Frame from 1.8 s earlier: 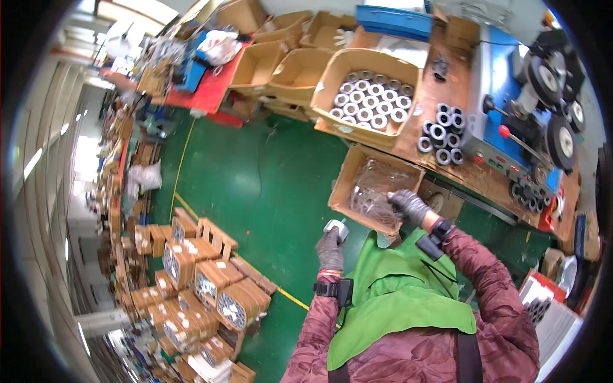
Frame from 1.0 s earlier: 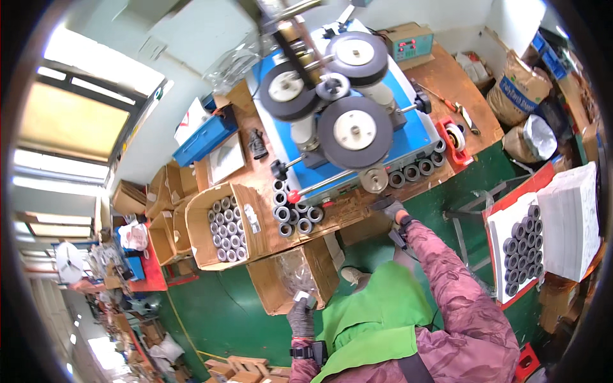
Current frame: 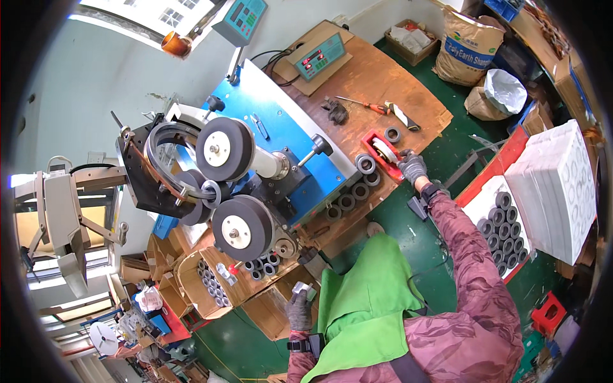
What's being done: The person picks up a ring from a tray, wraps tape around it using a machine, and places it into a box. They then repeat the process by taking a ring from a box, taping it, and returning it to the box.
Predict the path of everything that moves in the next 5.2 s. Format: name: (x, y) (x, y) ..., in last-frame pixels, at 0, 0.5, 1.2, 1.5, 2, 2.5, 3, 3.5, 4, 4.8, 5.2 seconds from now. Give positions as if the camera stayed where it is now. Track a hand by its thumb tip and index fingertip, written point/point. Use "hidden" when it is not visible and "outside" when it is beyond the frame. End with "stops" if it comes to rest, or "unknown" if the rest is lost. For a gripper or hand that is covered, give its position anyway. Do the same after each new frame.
tape-wrapped gray ring: (303, 290) (311, 283) (311, 286) (314, 286) (310, 284) (298, 309) (314, 307) (308, 286) (313, 273) (310, 292) (321, 284)
left hand: (303, 293)/(305, 289) (310, 286)/(312, 282) (311, 289)/(312, 284) (314, 290)/(317, 286) (314, 291)/(314, 281) (301, 318)/(303, 304) (311, 331)/(301, 305) (311, 310)/(303, 300) (319, 307)/(301, 280) (316, 301)/(309, 288) (325, 294)/(318, 282)
right hand: (398, 164)/(404, 155) (412, 184)/(410, 181) (407, 177)/(411, 185) (417, 185)/(418, 184) (336, 288)/(339, 282) (319, 307)/(315, 288) (309, 305)/(300, 287) (315, 278)/(315, 267) (320, 270)/(319, 263) (403, 166)/(407, 154) (407, 174)/(414, 166)

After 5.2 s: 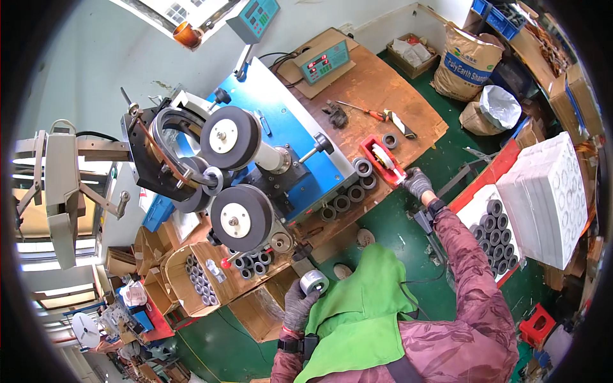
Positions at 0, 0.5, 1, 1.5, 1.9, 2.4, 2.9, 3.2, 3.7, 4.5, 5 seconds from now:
tape-wrapped gray ring: (314, 282) (318, 279) (324, 268) (330, 269) (309, 272) (252, 299) (237, 293) (234, 287) (206, 289) hidden hidden
left hand: (318, 293)/(311, 281) (323, 288)/(317, 276) (330, 278)/(323, 261) (331, 280)/(326, 264) (321, 283)/(310, 266) (253, 309)/(251, 287) (240, 298)/(239, 289) (237, 295)/(238, 287) (209, 292)/(211, 290) (229, 290)/(231, 285) (235, 295)/(238, 292)
right hand: (401, 180)/(407, 173) (400, 183)/(406, 173) (396, 217)/(399, 209) (337, 268)/(340, 245) (321, 276)/(303, 262) (315, 271)/(310, 257) (383, 251)/(386, 248) (402, 271)/(405, 269) (401, 279)/(403, 279) (418, 301)/(418, 300) (418, 303)/(420, 303)

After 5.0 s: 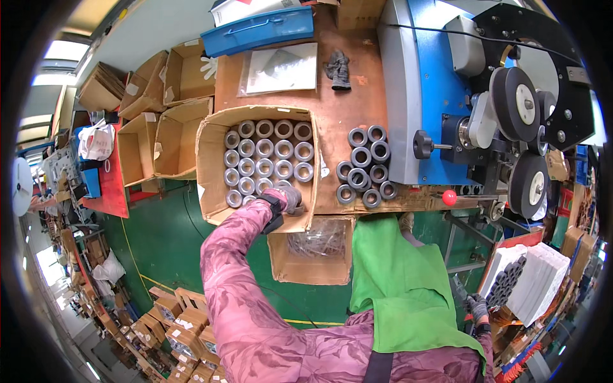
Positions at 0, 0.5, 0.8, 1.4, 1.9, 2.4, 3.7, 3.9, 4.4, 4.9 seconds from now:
tape-wrapped gray ring: hidden hidden hidden (290, 207) (293, 202) (302, 193) hidden hidden hidden hidden
left hand: (291, 210)/(292, 205) (289, 210)/(289, 209) (286, 214)/(288, 210) (282, 217)/(285, 212) (289, 213)/(291, 209) (301, 195)/(302, 194) (320, 346)/(319, 344) (307, 344)/(306, 342) (265, 344)/(264, 340) (213, 313)/(213, 309)
right hand: (469, 298)/(468, 298) (464, 300)/(463, 300) (460, 293)/(460, 292) (464, 284)/(463, 283) (463, 287)/(463, 286) (464, 285)/(463, 285) (436, 276)/(437, 274) (426, 277)/(427, 276) (338, 296)/(342, 291) (251, 274)/(252, 270)

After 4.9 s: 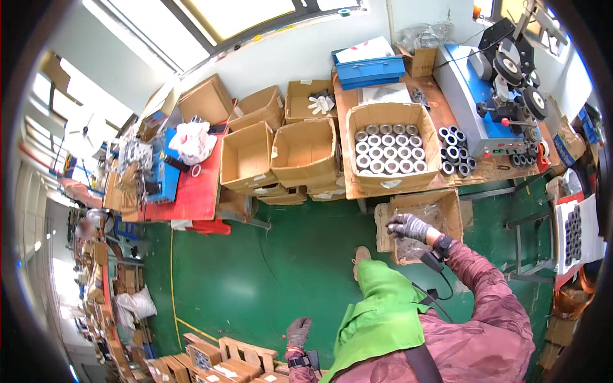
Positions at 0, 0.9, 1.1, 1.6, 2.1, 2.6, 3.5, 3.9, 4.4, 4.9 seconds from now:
left hand: (310, 320)/(308, 318) (345, 107)/(348, 104) (374, 112)/(377, 103) (380, 126)/(385, 120) (379, 123)/(382, 118) (380, 123)/(383, 118) (378, 122)/(380, 117) (380, 122)/(383, 118) (384, 126)/(385, 123) (414, 153)/(413, 144)
right hand: (392, 226)/(389, 227) (434, 161)/(429, 178) (430, 172)/(425, 186) (425, 182)/(425, 187) (415, 182)/(411, 191) (402, 179)/(401, 191) (399, 178)/(412, 189) (415, 179)/(421, 178) (367, 265)/(372, 267) (284, 358)/(285, 360)

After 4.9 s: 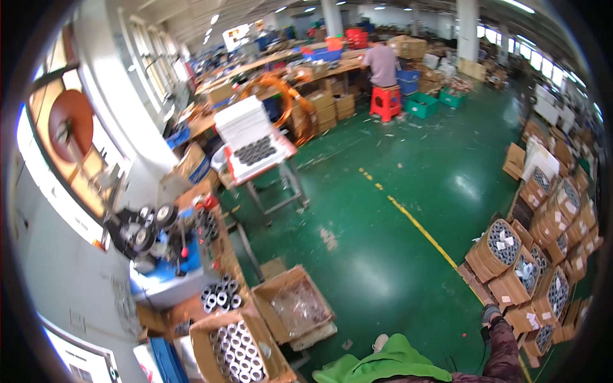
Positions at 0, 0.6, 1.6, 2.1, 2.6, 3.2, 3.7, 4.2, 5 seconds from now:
left hand: (231, 329)/(223, 330) (251, 256)/(241, 257) (290, 333)/(288, 342) (302, 275)/(305, 280) (274, 270)/(276, 271) (307, 287)/(309, 286) (341, 240)/(343, 246) (306, 281)/(310, 283) (232, 265)/(233, 266)
right hand: (472, 321)/(474, 319) (399, 275)/(400, 275) (325, 198)/(326, 201) (322, 189)/(321, 189) (288, 184)/(290, 186) (240, 227)/(234, 232) (243, 251)/(238, 254) (237, 243)/(232, 244) (228, 176)/(227, 175)

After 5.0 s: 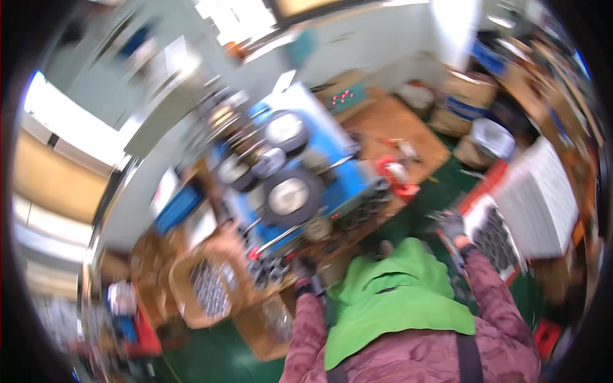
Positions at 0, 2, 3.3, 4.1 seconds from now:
left hand: (305, 264)/(304, 264) (285, 263)/(292, 251) (282, 257)/(290, 251) (283, 256)/(292, 249)
right hand: (432, 223)/(434, 218) (436, 250)/(440, 242) stops

